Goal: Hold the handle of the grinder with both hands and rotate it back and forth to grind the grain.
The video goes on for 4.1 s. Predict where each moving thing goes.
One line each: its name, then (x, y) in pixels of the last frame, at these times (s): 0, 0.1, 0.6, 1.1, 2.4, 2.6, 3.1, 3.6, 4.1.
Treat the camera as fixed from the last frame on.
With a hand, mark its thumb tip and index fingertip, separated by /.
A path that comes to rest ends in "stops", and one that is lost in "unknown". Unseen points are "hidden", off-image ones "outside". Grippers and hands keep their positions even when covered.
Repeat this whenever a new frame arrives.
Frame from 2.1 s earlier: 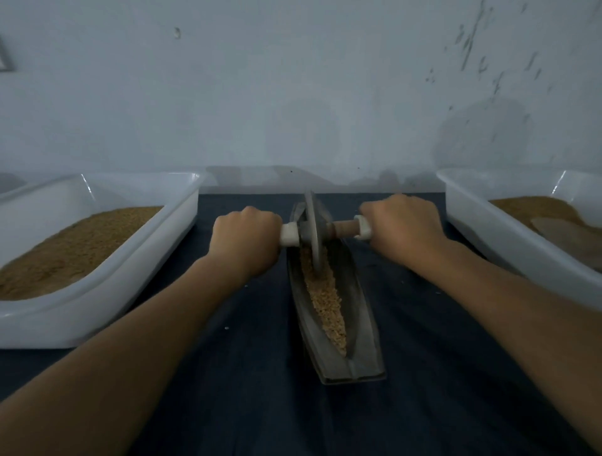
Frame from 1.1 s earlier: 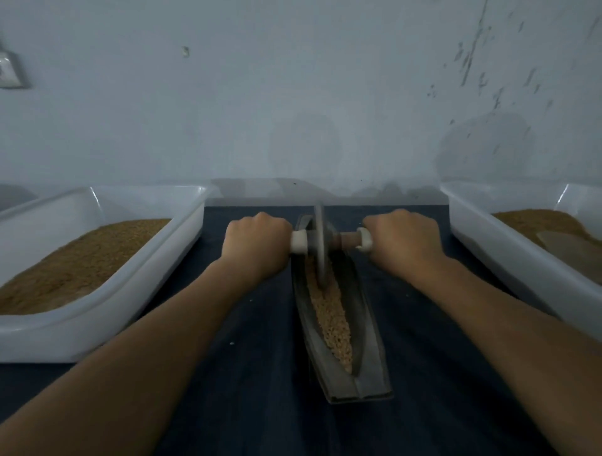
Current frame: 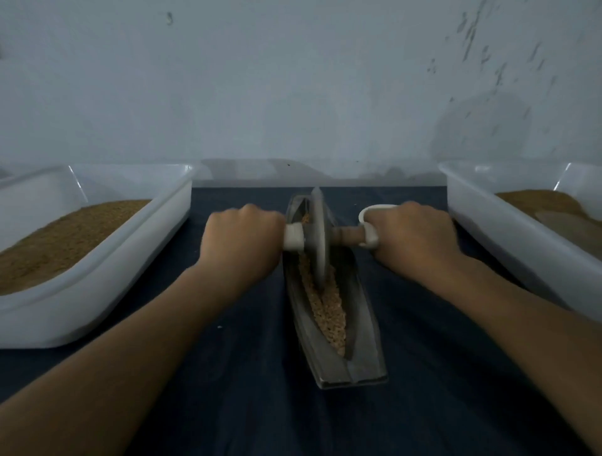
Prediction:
metal grinding wheel with white handles: (320, 237) (320, 222) (315, 235) (326, 262) (312, 220) (319, 257) (319, 226) (316, 222) (321, 231)
left hand: (267, 241)/(264, 238) (271, 219)/(271, 217) (266, 241)/(262, 238) (261, 268)/(260, 260) (271, 223)/(271, 219) (268, 268)/(263, 261) (270, 225)/(273, 219) (270, 224)/(268, 220) (261, 230)/(259, 228)
right hand: (375, 236)/(382, 238) (367, 230)/(371, 230) (373, 232)/(379, 232) (376, 241)/(392, 248) (357, 224)/(355, 217) (373, 256)/(380, 250) (363, 234)/(370, 234) (361, 227)/(361, 221) (364, 232)/(367, 228)

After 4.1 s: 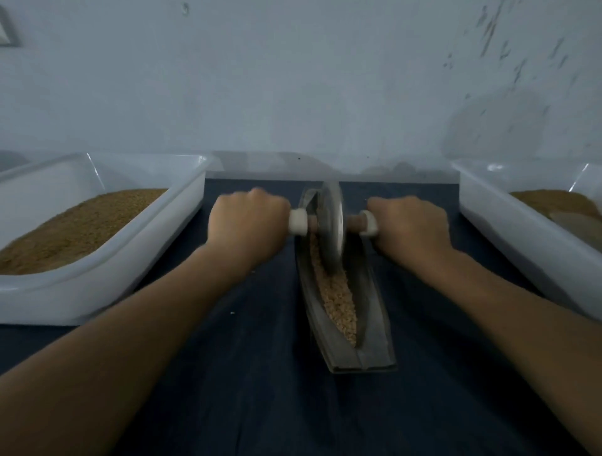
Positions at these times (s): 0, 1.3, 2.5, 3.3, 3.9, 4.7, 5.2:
metal grinding wheel with white handles: (332, 224) (327, 213) (327, 216) (337, 257) (341, 261) (328, 219) (338, 252)
left hand: (273, 220)/(271, 219) (282, 214)/(277, 210) (284, 215)/(279, 210) (270, 272)/(271, 256) (267, 274)/(264, 259) (279, 221)/(274, 218) (270, 252)/(268, 242)
right hand: (374, 226)/(377, 222) (370, 216)/(372, 212) (372, 222)/(374, 215) (400, 262)/(409, 255) (406, 273)/(415, 257) (376, 226)/(382, 223) (391, 247)/(400, 243)

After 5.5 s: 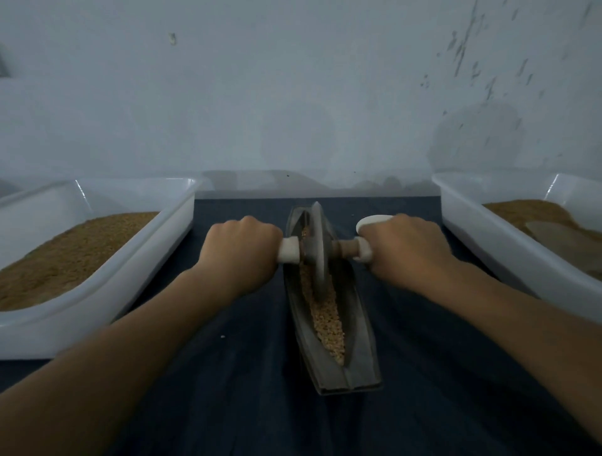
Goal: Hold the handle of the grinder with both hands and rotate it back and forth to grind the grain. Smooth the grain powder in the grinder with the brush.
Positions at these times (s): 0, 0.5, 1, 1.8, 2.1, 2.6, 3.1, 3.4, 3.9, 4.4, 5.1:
metal grinding wheel with white handles: (319, 249) (317, 234) (320, 246) (288, 209) (240, 195) (251, 200) (258, 199) (253, 197) (263, 199) stops
small orange-handled brush: (397, 236) (397, 236) (397, 236) (397, 236) (400, 241) (403, 211) (312, 222) (309, 255) (310, 221) (315, 215) (342, 289)
left hand: (273, 250)/(266, 247) (271, 232)/(267, 232) (267, 243)/(263, 246) (269, 242)/(257, 244) (251, 242)/(244, 244) (260, 244)/(253, 250) (261, 243)/(256, 245) (259, 242)/(255, 245) (264, 244)/(260, 247) stops
right hand: (368, 247)/(376, 247) (366, 243)/(370, 241) (367, 244)/(373, 245) (394, 222)/(410, 174) (395, 253)/(415, 226) (405, 213)/(402, 206) (312, 221)/(316, 226) (306, 253)/(312, 268) (316, 199)/(335, 226) (324, 186)/(343, 217) (341, 210)/(374, 258)

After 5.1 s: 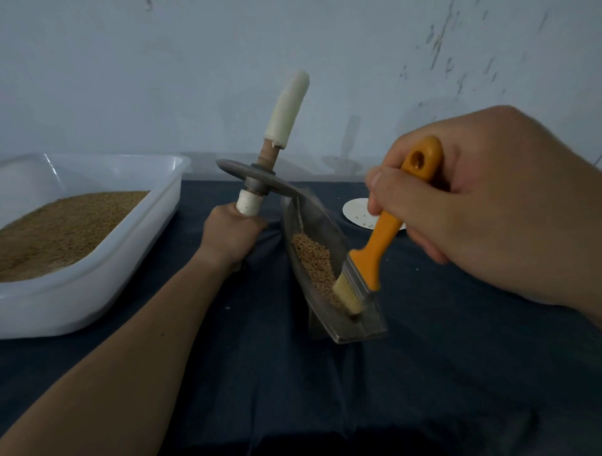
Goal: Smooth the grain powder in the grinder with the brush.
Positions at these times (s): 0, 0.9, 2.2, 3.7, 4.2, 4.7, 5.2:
metal grinding wheel with white handles: (260, 178) (263, 178) (262, 178) (297, 207) (312, 228) (318, 232) (319, 227)
small orange-handled brush: (381, 239) (345, 263) (341, 212) (394, 218) hidden hidden hidden
left hand: (262, 223)/(255, 225) (262, 224)/(257, 223) (263, 224)/(257, 224) (276, 233)/(272, 234) (266, 231)/(261, 233) (265, 241)/(264, 233) (270, 229)/(265, 223)
right hand: (373, 175)/(394, 220) (335, 222)/(349, 256) (355, 173)/(351, 196) (403, 220)/(394, 207) (355, 231)/(355, 221) (358, 232)/(374, 229) (361, 234)/(374, 231)

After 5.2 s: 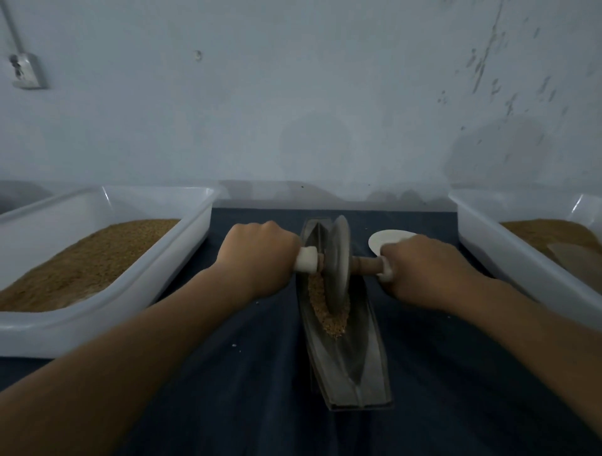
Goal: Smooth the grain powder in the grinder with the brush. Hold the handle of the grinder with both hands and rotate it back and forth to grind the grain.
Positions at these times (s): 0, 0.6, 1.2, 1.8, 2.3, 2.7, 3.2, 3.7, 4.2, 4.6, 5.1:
metal grinding wheel with white handles: (337, 263) (335, 265) (337, 276) (337, 283) (341, 282) (329, 250) (326, 244) (327, 249) (332, 268) (338, 285) (335, 284)
left hand: (286, 263)/(281, 257) (284, 261)/(282, 256) (283, 282)/(277, 271) (279, 287)/(273, 279) (279, 287)/(276, 281) (288, 249)/(285, 245) (289, 248)/(283, 244) (286, 251)/(279, 249) (282, 263)/(281, 261) (275, 293)/(271, 281) (273, 294)/(268, 285)
right hand: (383, 273)/(398, 270) (373, 277)/(391, 273) (386, 289)/(387, 275) (385, 284)/(405, 278) (390, 288)/(410, 286) (365, 255)/(377, 252) (361, 251)/(372, 246) (364, 258)/(377, 253) (372, 272)/(385, 268) (387, 289)/(402, 284) (389, 284)/(403, 279)

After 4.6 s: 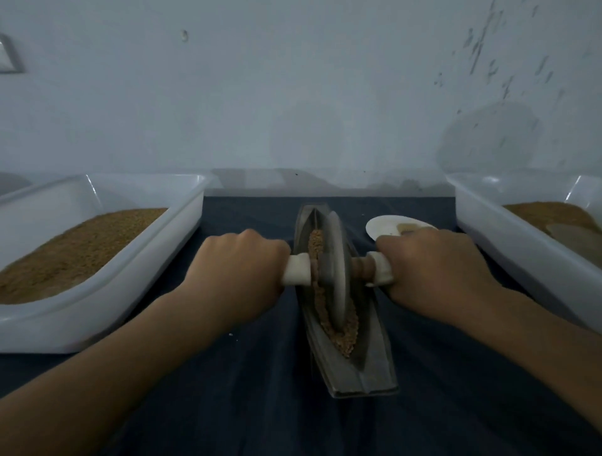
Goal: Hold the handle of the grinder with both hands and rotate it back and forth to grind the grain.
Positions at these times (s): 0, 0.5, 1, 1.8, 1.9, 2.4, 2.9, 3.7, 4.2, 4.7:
metal grinding wheel with white handles: (337, 270) (333, 269) (325, 240) (344, 279) (328, 257) (336, 272) (342, 276) (326, 230) (332, 256) (336, 273)
left hand: (271, 280)/(267, 267) (270, 280)/(265, 271) (276, 248)/(270, 244) (268, 288)/(268, 273) (274, 266)/(269, 263) (272, 279)/(268, 268) (271, 291)/(271, 271) (283, 229)/(282, 225) (281, 254)/(279, 246) (280, 285)/(275, 270)
right hand: (387, 273)/(402, 267) (388, 268)/(403, 262) (373, 246)/(386, 241) (395, 279)/(415, 269) (383, 260)/(397, 254) (389, 272)/(403, 261) (397, 284)/(412, 279) (357, 239)/(371, 232) (379, 257)/(391, 252) (395, 280)/(411, 270)

